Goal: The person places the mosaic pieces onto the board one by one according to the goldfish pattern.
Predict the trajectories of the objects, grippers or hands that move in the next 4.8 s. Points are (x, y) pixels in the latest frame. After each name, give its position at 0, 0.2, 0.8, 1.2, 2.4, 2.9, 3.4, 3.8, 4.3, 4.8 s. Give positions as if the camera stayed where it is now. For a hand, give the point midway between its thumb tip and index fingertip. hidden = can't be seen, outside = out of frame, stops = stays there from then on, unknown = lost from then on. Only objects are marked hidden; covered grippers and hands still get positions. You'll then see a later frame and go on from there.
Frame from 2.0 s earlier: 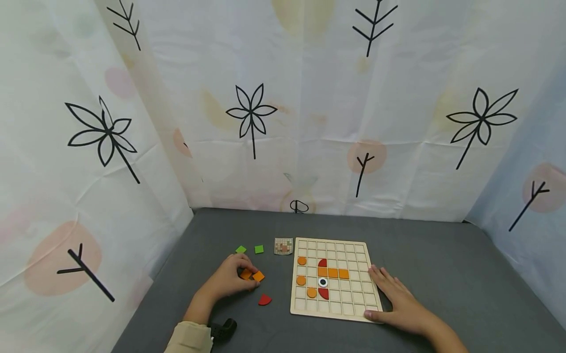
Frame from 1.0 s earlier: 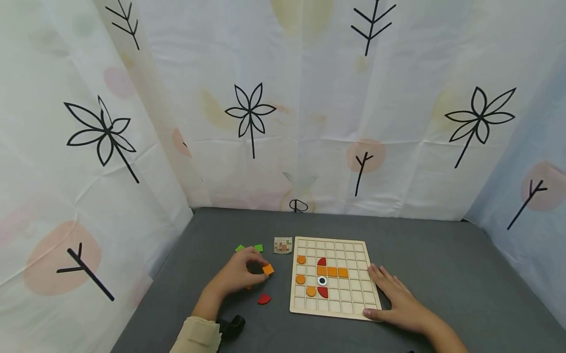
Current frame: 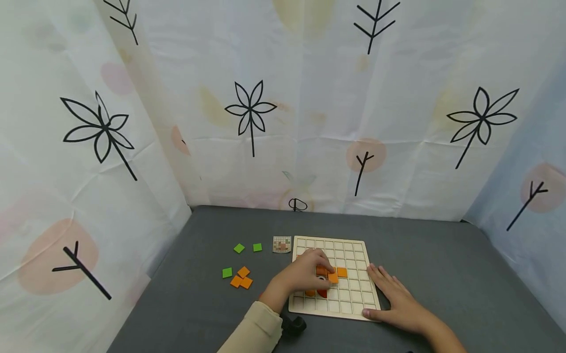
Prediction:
left hand: (332, 281) (329, 280) (331, 283) (332, 285) (316, 272) (258, 261) (242, 271) (241, 274) (240, 273) (242, 269)

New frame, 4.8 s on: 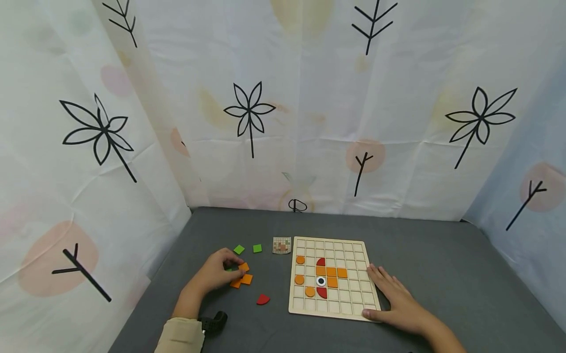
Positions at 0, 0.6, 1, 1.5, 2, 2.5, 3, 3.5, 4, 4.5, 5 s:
orange square tile: (244, 268) (244, 267) (244, 267) (245, 264) (279, 259) (327, 269) (344, 279) (343, 282) stops
left hand: (242, 270) (241, 272) (243, 272) (244, 268) (279, 263) (327, 274) (345, 283) stops

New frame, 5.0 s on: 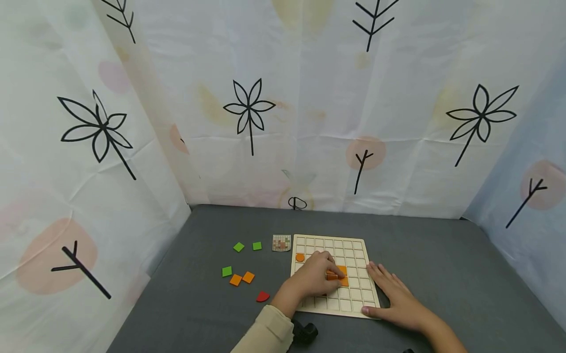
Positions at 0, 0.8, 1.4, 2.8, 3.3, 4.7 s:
orange square tile: (249, 277) (249, 277) (249, 277) (255, 268) (306, 271) (333, 291)
left hand: (343, 282) (276, 258) (248, 272) (255, 274) (303, 276) (331, 296)

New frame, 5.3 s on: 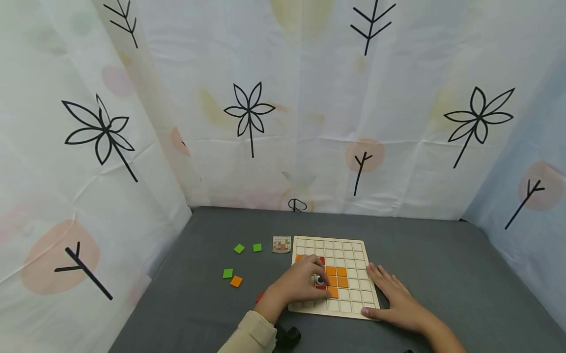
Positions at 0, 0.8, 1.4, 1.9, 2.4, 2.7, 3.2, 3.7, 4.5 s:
orange square tile: (236, 281) (236, 281) (236, 281) (236, 281) (238, 280) (246, 280) (264, 276) (306, 272) (345, 291)
left hand: (329, 294) (263, 270) (235, 280) (235, 285) (238, 283) (245, 283) (265, 280) (307, 276) (347, 296)

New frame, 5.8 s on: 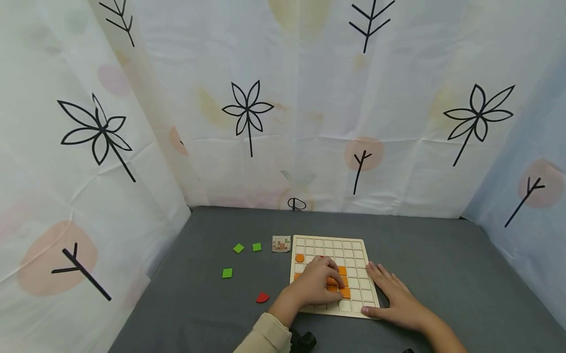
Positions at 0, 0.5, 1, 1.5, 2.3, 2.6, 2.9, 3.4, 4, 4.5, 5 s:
red quarter-circle tile: (263, 298) (263, 298) (263, 298) (263, 298) (263, 297) (265, 291) (265, 288) (266, 284) (294, 278) (337, 280) (353, 292)
left hand: (342, 295) (342, 295) (316, 282) (274, 281) (263, 297) (264, 293) (264, 291) (266, 289) (296, 283) (338, 286) (356, 297)

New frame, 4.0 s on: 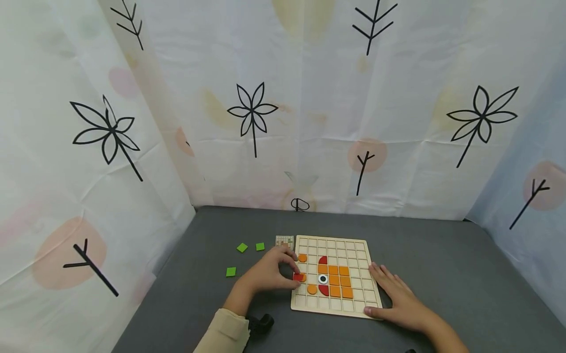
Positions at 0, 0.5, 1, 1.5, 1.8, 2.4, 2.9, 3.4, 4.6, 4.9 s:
red quarter-circle tile: (297, 277) (339, 280) (356, 292) (358, 294) (359, 297) (359, 302) (358, 294) stops
left hand: (299, 282) (341, 285) (359, 297) (361, 301) (361, 304) (361, 307) (360, 299) (361, 297) (354, 294) (339, 280)

